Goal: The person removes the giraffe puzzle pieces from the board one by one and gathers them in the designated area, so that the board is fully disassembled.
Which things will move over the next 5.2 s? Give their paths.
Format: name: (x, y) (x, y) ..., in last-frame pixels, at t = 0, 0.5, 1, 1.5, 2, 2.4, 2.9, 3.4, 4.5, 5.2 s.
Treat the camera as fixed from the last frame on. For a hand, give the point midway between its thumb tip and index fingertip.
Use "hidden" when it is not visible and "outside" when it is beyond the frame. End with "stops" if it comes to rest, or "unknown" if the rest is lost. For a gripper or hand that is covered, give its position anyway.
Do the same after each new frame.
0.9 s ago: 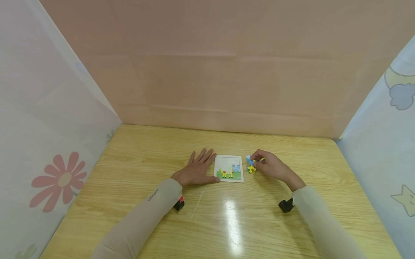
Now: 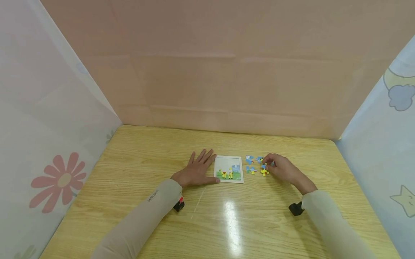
light blue puzzle piece: (236, 169) (236, 169) (236, 169) (236, 169) (236, 170) (236, 169) (236, 169) (237, 169) (257, 170) (268, 171)
right hand: (268, 167) (267, 167) (266, 168) (251, 168) (242, 172) (241, 171) (240, 173) (239, 173) (261, 171) (274, 172)

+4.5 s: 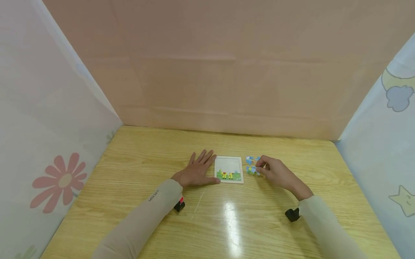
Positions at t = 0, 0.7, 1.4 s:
light blue puzzle piece: (257, 170) (268, 171) (275, 174)
right hand: (261, 171) (274, 172) (281, 174)

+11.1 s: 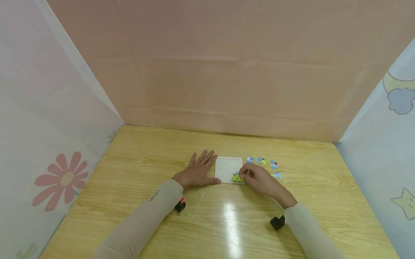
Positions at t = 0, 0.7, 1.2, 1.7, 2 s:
green and yellow giraffe legs puzzle piece: (237, 178) (260, 181) (266, 184) stops
right hand: (244, 179) (269, 181) (274, 184) stops

